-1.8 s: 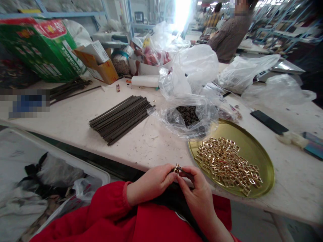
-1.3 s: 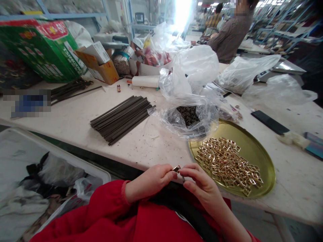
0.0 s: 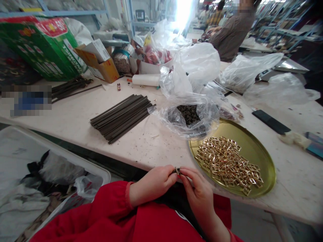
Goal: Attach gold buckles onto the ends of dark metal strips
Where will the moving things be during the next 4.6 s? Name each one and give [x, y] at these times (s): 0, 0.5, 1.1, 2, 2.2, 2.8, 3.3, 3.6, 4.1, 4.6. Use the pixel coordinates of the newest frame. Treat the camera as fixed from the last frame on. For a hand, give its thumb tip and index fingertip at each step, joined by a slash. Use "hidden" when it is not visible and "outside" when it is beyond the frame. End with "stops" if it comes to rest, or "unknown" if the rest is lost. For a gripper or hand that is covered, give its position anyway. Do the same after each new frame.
gold buckle: [178, 171] [176, 173] [176, 170] [181, 174] [181, 174] [180, 175] [180, 175] [178, 173] [179, 175] [183, 178]
dark flat strip: [180, 173] [179, 177] [175, 173] [181, 178] [181, 178] [180, 181] [178, 177] [181, 174] [181, 175] [184, 178]
left hand: [177, 175]/[175, 181] [175, 176]/[174, 181] [174, 177]/[177, 180] [178, 175]/[179, 182] [179, 175]/[181, 180] [179, 183]/[181, 186] [178, 182]/[184, 184] [181, 181]/[184, 183] [178, 179]/[180, 189] [184, 183]/[173, 190]
right hand: [183, 177]/[180, 172] [180, 181]/[176, 168] [180, 179]/[179, 166] [188, 178]/[185, 169] [188, 179]/[184, 171] [186, 180]/[181, 173] [185, 182]/[181, 177] [183, 181]/[182, 173] [182, 175]/[181, 173] [181, 188]/[176, 173]

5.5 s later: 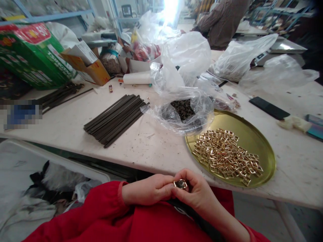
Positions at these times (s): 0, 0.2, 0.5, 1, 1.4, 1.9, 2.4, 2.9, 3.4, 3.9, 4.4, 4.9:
gold buckle: [180, 184] [177, 185] [178, 190] [179, 194] [180, 195] [175, 194] [174, 202] [174, 206] [174, 178] [174, 174] [173, 172] [172, 169]
dark flat strip: [182, 184] [181, 186] [182, 192] [179, 204] [181, 204] [175, 201] [175, 205] [176, 209] [176, 180] [175, 177] [174, 175] [173, 171]
left hand: [180, 189]/[180, 198] [176, 188]/[169, 199] [177, 190]/[167, 201] [177, 196]/[171, 207] [179, 203]/[180, 207] [170, 194]/[171, 198] [171, 203]/[167, 211] [171, 207]/[168, 215] [170, 182]/[171, 186] [169, 178]/[169, 183] [170, 175]/[169, 179] [169, 174]/[169, 177]
right hand: [171, 190]/[175, 187] [169, 191]/[172, 188] [170, 195]/[173, 193] [178, 198]/[175, 192] [178, 197]/[175, 193] [174, 197]/[171, 193] [177, 206]/[170, 202] [178, 209]/[171, 207] [182, 180]/[177, 177] [180, 177]/[176, 175] [180, 176]/[176, 172] [177, 173]/[175, 170]

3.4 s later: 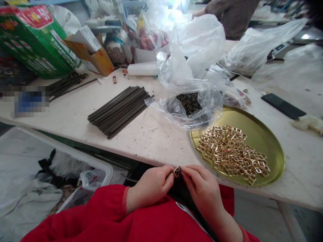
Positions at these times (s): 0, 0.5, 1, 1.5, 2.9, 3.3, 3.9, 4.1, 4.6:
gold buckle: [177, 171] [177, 168] [176, 165] [176, 162] hidden [167, 161] [174, 157] stops
dark flat strip: [179, 173] [178, 170] [177, 168] [176, 165] hidden [166, 162] [175, 159] stops
left hand: [173, 175]/[173, 179] [172, 171]/[171, 176] [173, 169]/[172, 172] [172, 167]/[172, 170] unknown
right hand: [185, 174]/[180, 171] [183, 171]/[180, 169] [183, 170]/[179, 166] [181, 167]/[179, 164] unknown

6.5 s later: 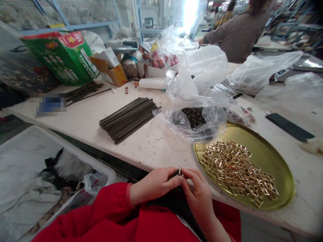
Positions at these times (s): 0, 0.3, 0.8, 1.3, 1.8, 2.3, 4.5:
gold buckle: [180, 170] [179, 171] [178, 173] hidden hidden hidden [189, 165]
dark flat strip: [178, 173] [181, 172] [181, 176] [182, 161] [172, 142] [180, 134] [185, 168]
left hand: [181, 178]/[184, 179] [178, 176]/[182, 181] [175, 176]/[176, 176] [179, 159]/[182, 165] [172, 145]/[171, 151] [178, 138]/[178, 143] [182, 166]/[182, 150]
right hand: [183, 177]/[180, 171] [184, 176]/[181, 171] [184, 172]/[181, 175] [182, 158]/[183, 165] [192, 123]/[190, 122] [191, 137]/[192, 132] [188, 173]/[183, 164]

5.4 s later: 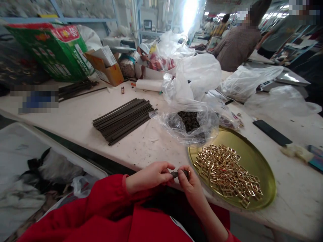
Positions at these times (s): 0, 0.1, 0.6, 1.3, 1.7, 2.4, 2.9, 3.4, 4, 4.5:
gold buckle: [187, 173] [186, 174] hidden hidden hidden hidden hidden [176, 152] stops
dark flat strip: [174, 175] [174, 175] [176, 180] [173, 176] [164, 154] [156, 146] [151, 144] stops
dark flat strip: hidden hidden hidden hidden hidden hidden [169, 156] [154, 159] [155, 163] [173, 156]
small dark keeper loop: hidden hidden hidden hidden hidden hidden hidden hidden [187, 128] [192, 148]
left hand: [172, 177]/[177, 171] [173, 178]/[177, 172] [176, 182]/[181, 175] [170, 177]/[178, 164] [165, 153]/[170, 149] [139, 122]/[140, 122] [158, 157]/[161, 158] [166, 149]/[171, 144] [170, 150]/[174, 148] [174, 156]/[175, 160]
right hand: [179, 171]/[180, 173] [178, 172]/[179, 174] [183, 178]/[177, 177] [179, 176]/[172, 172] [171, 158]/[169, 154] [172, 155]/[173, 148] [186, 145]/[183, 142] [189, 120]/[189, 119] [189, 128]/[187, 125] [194, 146]/[193, 147]

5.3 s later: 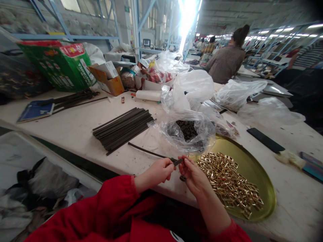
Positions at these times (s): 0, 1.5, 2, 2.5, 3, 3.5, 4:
dark flat strip: [173, 165] [173, 197] [171, 195] [174, 178] [187, 180] [183, 186] [184, 182]
small dark keeper loop: [181, 161] [181, 196] [173, 193] [187, 176] [196, 180] [195, 184] [178, 184]
left hand: [173, 166]/[174, 170] [171, 201]/[169, 209] [171, 197]/[170, 204] [170, 182]/[170, 190] [160, 185]/[161, 190] [149, 194]/[154, 197] [175, 187]/[176, 188]
right hand: [184, 158]/[185, 156] [182, 200]/[183, 189] [176, 197]/[176, 190] [184, 176]/[184, 172] [200, 177]/[198, 176] [195, 181]/[194, 179] [185, 179]/[180, 182]

